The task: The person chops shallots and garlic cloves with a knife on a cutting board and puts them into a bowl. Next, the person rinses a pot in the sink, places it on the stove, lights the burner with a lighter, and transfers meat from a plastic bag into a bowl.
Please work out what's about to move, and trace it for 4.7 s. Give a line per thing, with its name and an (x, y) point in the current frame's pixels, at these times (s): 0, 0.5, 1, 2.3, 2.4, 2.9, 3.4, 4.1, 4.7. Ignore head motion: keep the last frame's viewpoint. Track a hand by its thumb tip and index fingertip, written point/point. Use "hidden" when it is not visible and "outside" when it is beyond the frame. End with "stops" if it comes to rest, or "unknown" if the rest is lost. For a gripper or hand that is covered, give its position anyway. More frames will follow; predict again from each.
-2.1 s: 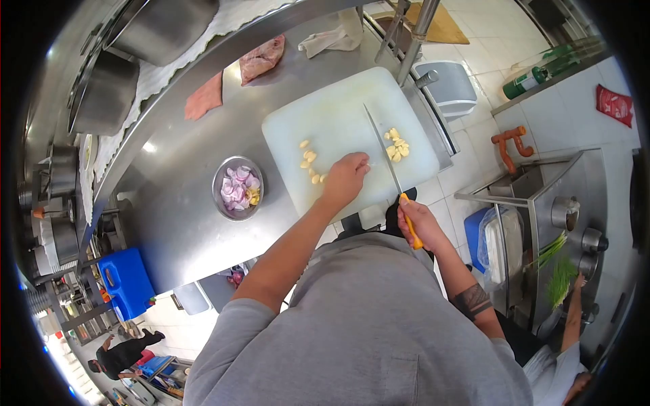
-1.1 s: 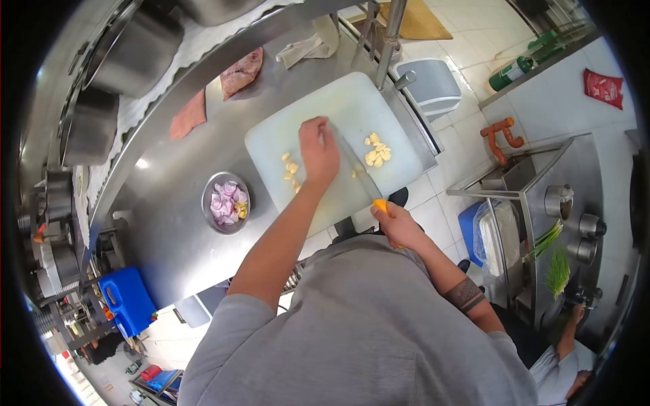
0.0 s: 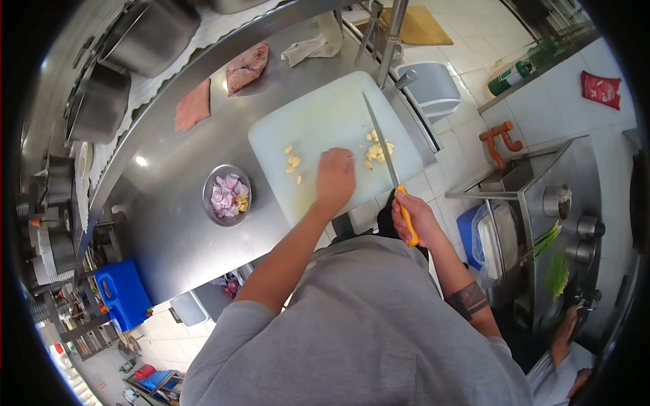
chef's knife with yellow handle: (392, 173) (362, 183) (364, 177) (352, 189) (364, 180) (372, 182) (359, 188) (357, 179) (364, 191)
left hand: (352, 162)/(352, 155) (356, 125)/(350, 116) (349, 109)/(347, 103) (337, 164)/(333, 155) (337, 163)/(334, 154) (341, 177)/(341, 169) (355, 138)/(349, 127) (297, 113)/(287, 103) (303, 173)/(302, 169)
right hand: (404, 189)/(400, 209) (371, 210)/(385, 211) (373, 204)/(386, 205) (368, 208)/(371, 228) (379, 200)/(377, 221) (380, 202)/(385, 220) (368, 216)/(382, 216) (367, 213)/(383, 212) (377, 208)/(383, 225)

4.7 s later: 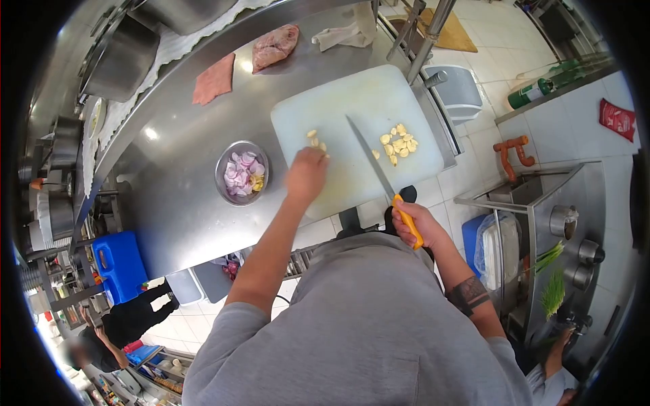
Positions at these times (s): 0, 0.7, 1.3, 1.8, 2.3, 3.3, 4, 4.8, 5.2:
chef's knife with yellow handle: (386, 184) (377, 178) (375, 181) (396, 167) (374, 173) (367, 191) (384, 183) (389, 149) (385, 164)
left hand: (326, 158)/(324, 154) (392, 126)/(389, 116) (325, 152)/(329, 143) (362, 155)/(360, 148) (358, 133)/(355, 127) (316, 147)/(314, 138) (337, 156)/(338, 148) (333, 138)/(333, 130) (308, 127)/(306, 116)
right hand: (398, 202)/(401, 220) (382, 205)/(396, 208) (391, 197)/(391, 218) (410, 187)/(405, 209) (381, 203)/(395, 206) (385, 212)/(388, 229) (398, 203)/(398, 223) (393, 195)/(404, 193) (389, 203)/(401, 207)

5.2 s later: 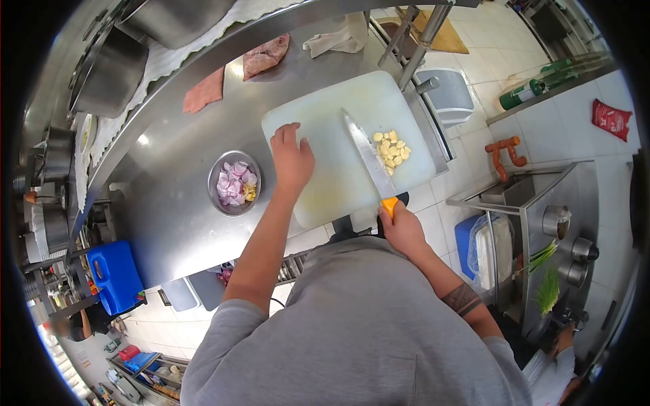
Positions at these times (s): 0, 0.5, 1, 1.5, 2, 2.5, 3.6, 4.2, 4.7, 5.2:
chef's knife with yellow handle: (377, 173) (381, 188) (385, 173) (362, 183) (420, 168) (384, 189) (388, 196) (375, 193) (369, 193) (364, 194)
pile of garlic: (391, 150) (391, 150) (391, 150) (391, 150) (391, 150) (364, 169) (367, 173) (365, 168) stops
left hand: (300, 138)/(298, 127) (323, 145)/(322, 135) (346, 163)/(345, 155) (285, 147)/(285, 144) (379, 178)/(360, 143) (366, 166)/(355, 144) (360, 158)/(359, 154) (354, 164)/(353, 160) (349, 163)/(349, 160) (345, 169)/(345, 164)
right hand: (382, 211)/(394, 214) (396, 208)/(397, 225) (389, 198)/(390, 211) (375, 217)/(389, 215) (430, 192)/(421, 207) (391, 208)/(397, 223) (398, 214)/(401, 208) (387, 220)/(390, 214) (378, 219)/(381, 213) (373, 219)/(377, 213)

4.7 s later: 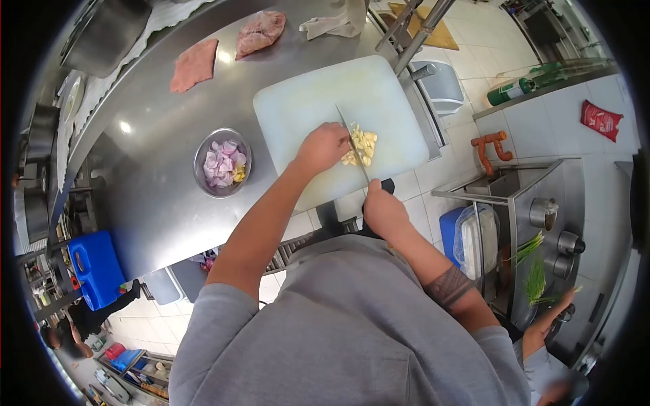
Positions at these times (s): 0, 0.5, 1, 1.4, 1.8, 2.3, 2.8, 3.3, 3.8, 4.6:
chef's knife with yellow handle: (365, 174) (360, 174) (355, 168) (351, 165) (345, 170) (355, 167) (340, 175) (328, 172) (393, 144) (357, 160)
left hand: (345, 143)/(344, 139) (340, 148)/(340, 144) (335, 154)/(335, 152) (334, 158)/(333, 154) (330, 160)/(330, 157) (315, 141)/(324, 132) (319, 159)/(322, 157) (314, 162)/(316, 160) (319, 156)/(323, 141) (326, 150)/(331, 147)
right hand: (374, 200)/(377, 194) (369, 200)/(373, 193) (364, 197)/(367, 192) (359, 199)/(362, 195) (353, 205)/(356, 200) (371, 190)/(373, 182) (350, 198)/(353, 191) (340, 202)/(344, 195) (405, 170)/(408, 164) (363, 188)/(367, 182)

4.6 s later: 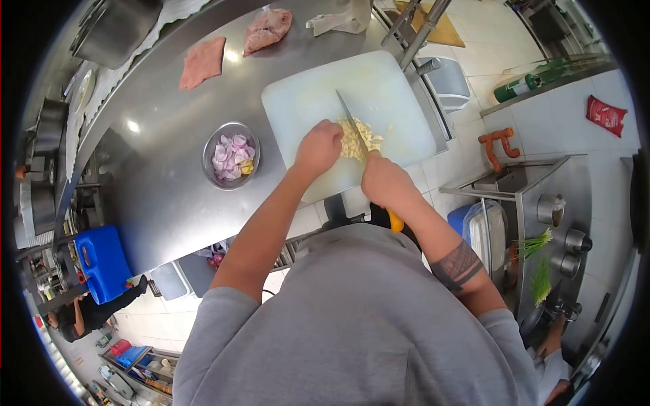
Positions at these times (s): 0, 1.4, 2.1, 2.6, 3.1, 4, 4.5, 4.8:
chef's knife with yellow handle: (365, 151) (404, 166) (412, 161) (365, 178) (317, 172) (325, 125) (348, 119) (350, 128)
pile of garlic: (357, 139) (357, 139) (362, 146) (363, 141) (295, 136) (220, 165) (251, 97) (273, 57)
small steel bowl of shallots: (231, 155) (231, 155) (231, 155) (231, 155) (231, 155) (231, 155) (255, 91) (347, 27)
left hand: (334, 142)/(339, 139) (359, 120)/(329, 95) (360, 132)/(358, 107) (377, 136)/(364, 116) (294, 128)/(290, 117) (211, 172)/(200, 165) (243, 115)/(246, 123) (303, 32)/(298, 32)
right hand: (370, 179)/(375, 173) (440, 204)/(439, 184) (424, 184)/(420, 182) (361, 191)/(364, 197) (306, 187)/(307, 188) (336, 157)/(338, 147) (401, 147)/(404, 130) (468, 176)/(471, 167)

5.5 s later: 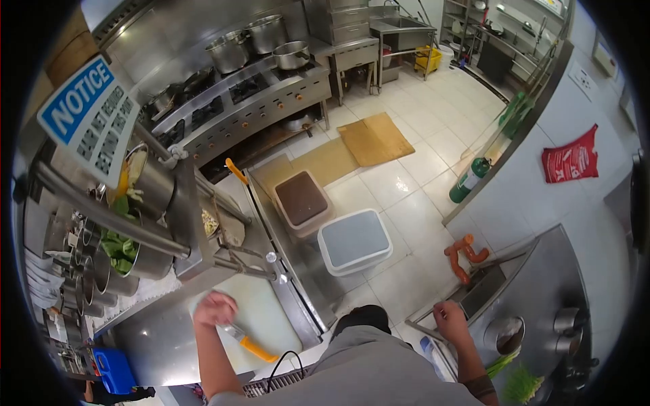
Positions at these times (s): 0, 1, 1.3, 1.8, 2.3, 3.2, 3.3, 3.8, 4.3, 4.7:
white cloth: (230, 229) (226, 223) (194, 208) (222, 244) (228, 256) hidden hidden hidden hidden hidden
steel pot with black handle: (291, 55) (291, 55) (291, 55) (291, 55) (292, 53) (364, 53) (376, 51) (402, 21) (402, 16) (396, 29)
left hand: (231, 307)/(236, 307) (210, 176)/(195, 185) (200, 133)/(186, 158) (222, 183)/(212, 196) (244, 182)/(238, 192) (336, 94)/(333, 98) (343, 90)/(340, 94) (377, 50)/(376, 52) (398, 10)/(398, 11) (394, 11)/(390, 10)
right hand: (435, 312)/(436, 309) (444, 176)/(445, 177) (430, 117)/(431, 118) (397, 111)/(398, 113) (306, 55)/(311, 58) (383, 52)/(386, 56) (392, 51)/(396, 54) (408, 25)/(410, 26) (410, 15)/(412, 17) (412, 26)/(412, 28)

